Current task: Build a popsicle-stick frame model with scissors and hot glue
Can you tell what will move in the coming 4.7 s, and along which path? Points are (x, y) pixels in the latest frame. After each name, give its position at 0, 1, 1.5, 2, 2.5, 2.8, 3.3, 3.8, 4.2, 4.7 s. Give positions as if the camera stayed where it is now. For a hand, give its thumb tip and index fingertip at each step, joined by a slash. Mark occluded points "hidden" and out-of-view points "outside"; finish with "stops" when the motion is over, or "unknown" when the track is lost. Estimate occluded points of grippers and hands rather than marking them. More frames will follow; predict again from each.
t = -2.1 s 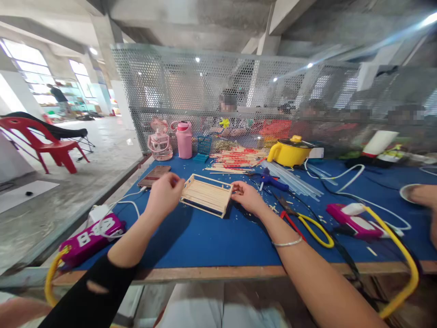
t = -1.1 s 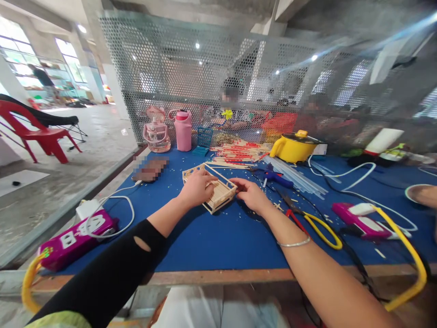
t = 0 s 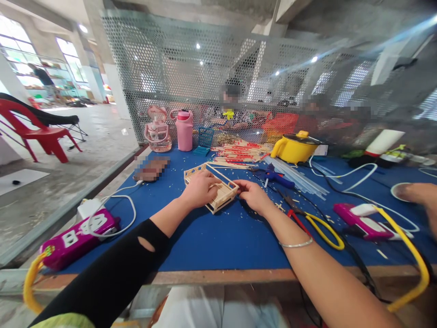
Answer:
thin wooden stick: hidden hidden hidden hidden hidden hidden (252, 193) (248, 192) (247, 183) (248, 182)
left hand: (215, 186)/(222, 183) (204, 176)/(205, 173) (205, 186)/(198, 198) (209, 185)/(200, 193) (209, 186)/(201, 192) (208, 185)/(201, 192) (207, 190)/(203, 191) (218, 177)/(227, 168) (214, 179)/(216, 180) (213, 185)/(217, 181)
right hand: (240, 197)/(228, 185) (239, 189)/(236, 188) (241, 196)/(234, 195) (239, 195)/(229, 188) (238, 196)/(227, 190) (239, 196)/(230, 193) (273, 163)/(268, 175) (254, 192)/(253, 195) (256, 186)/(255, 190) (256, 183)/(250, 183)

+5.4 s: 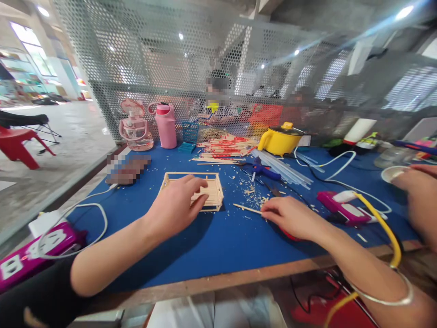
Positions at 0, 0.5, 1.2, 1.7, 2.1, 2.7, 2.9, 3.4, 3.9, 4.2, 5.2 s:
left hand: (205, 193)/(207, 186) (194, 159)/(192, 162) (225, 162)/(218, 172) (211, 168)/(208, 170) (208, 175)/(207, 171) (202, 180)/(213, 167) (203, 177)/(215, 167) (207, 175)/(216, 165) (207, 175)/(217, 165) (207, 175)/(216, 168) (207, 177)/(218, 170)
right hand: (263, 210)/(263, 214) (254, 186)/(253, 189) (228, 164)/(225, 165) (220, 168)/(219, 167) (212, 173)/(214, 175) (216, 172)/(216, 176) (216, 173)/(216, 176) (214, 167)/(214, 169) (219, 178)/(213, 174) (225, 177)/(215, 173) (213, 176)/(214, 176)

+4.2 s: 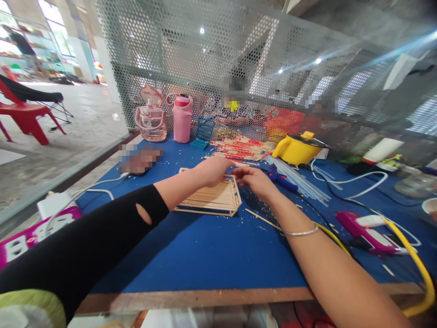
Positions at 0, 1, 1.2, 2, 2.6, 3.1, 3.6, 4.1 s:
left hand: (223, 177)/(233, 171) (223, 179)/(234, 173) (218, 178)/(234, 166) (223, 183)/(236, 159) (229, 180)/(243, 167) (231, 178)/(247, 162) (231, 178)/(246, 159) (227, 178)/(243, 151)
right hand: (242, 181)/(231, 175) (229, 179)/(229, 178) (239, 172)/(241, 169) (240, 189)/(232, 176) (239, 189)/(230, 178) (240, 189)/(229, 179) (239, 183)/(231, 172) (228, 180)/(228, 167)

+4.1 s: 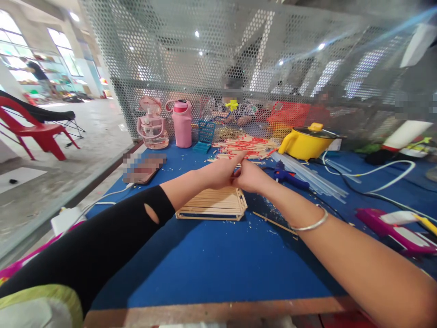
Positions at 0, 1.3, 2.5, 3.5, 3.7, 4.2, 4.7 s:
left hand: (230, 181)/(244, 152) (225, 182)/(238, 156) stops
right hand: (232, 183)/(231, 169) (234, 182)/(230, 164) (234, 183)/(226, 169) (236, 184)/(228, 166) (236, 184)/(227, 165) (243, 185)/(237, 173) (241, 184)/(236, 176)

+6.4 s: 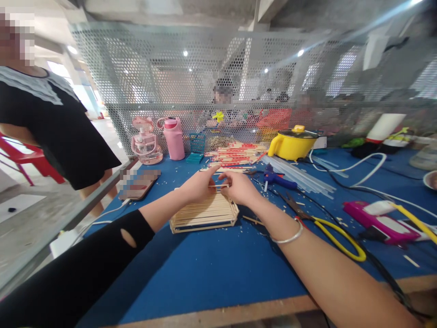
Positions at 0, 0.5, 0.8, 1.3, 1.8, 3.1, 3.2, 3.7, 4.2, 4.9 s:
wooden stick frame model: (204, 210) (203, 210) (203, 210) (204, 209) (205, 209) (211, 183) (208, 183) (208, 184) (202, 180) (202, 180)
left hand: (213, 189)/(220, 166) (216, 190)/(220, 167) (215, 188)/(219, 167) (238, 261)/(239, 262) (232, 255)/(234, 249) (194, 176)/(197, 175) (188, 177)/(190, 173) (198, 218)/(200, 196) (187, 209)/(188, 190) (186, 193)/(184, 181)
right hand: (225, 189)/(218, 182) (224, 189)/(219, 180) (223, 189)/(220, 181) (223, 198)/(224, 197) (223, 194)/(223, 196) (231, 180)/(232, 188) (229, 185)/(231, 192) (228, 195)/(227, 197) (218, 206)/(215, 206) (218, 198)/(226, 201)

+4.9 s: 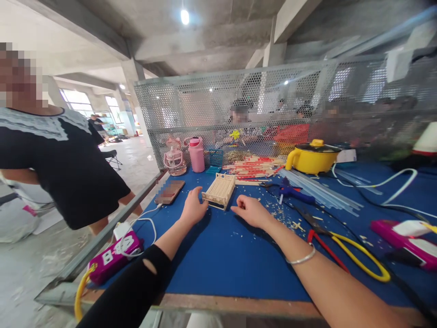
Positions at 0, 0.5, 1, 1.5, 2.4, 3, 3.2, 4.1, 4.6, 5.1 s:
wooden stick frame model: (220, 190) (226, 197) (226, 202) (228, 209) (226, 210) (222, 208) (222, 208) (225, 211) stops
left hand: (206, 201)/(205, 191) (217, 214)/(218, 211) (222, 221)/(226, 220) (230, 216)/(235, 214) (239, 206)/(241, 211) (237, 200)/(237, 203) (229, 209)/(234, 205) (229, 203)/(230, 209) (239, 203)/(236, 211) (239, 203)/(236, 211)
right hand: (233, 207)/(240, 210) (221, 177)/(221, 175) (248, 175)/(249, 184) (268, 200)/(258, 197) (251, 214)/(248, 216) (239, 202)/(236, 206) (251, 193)/(251, 195) (244, 204)/(247, 207) stops

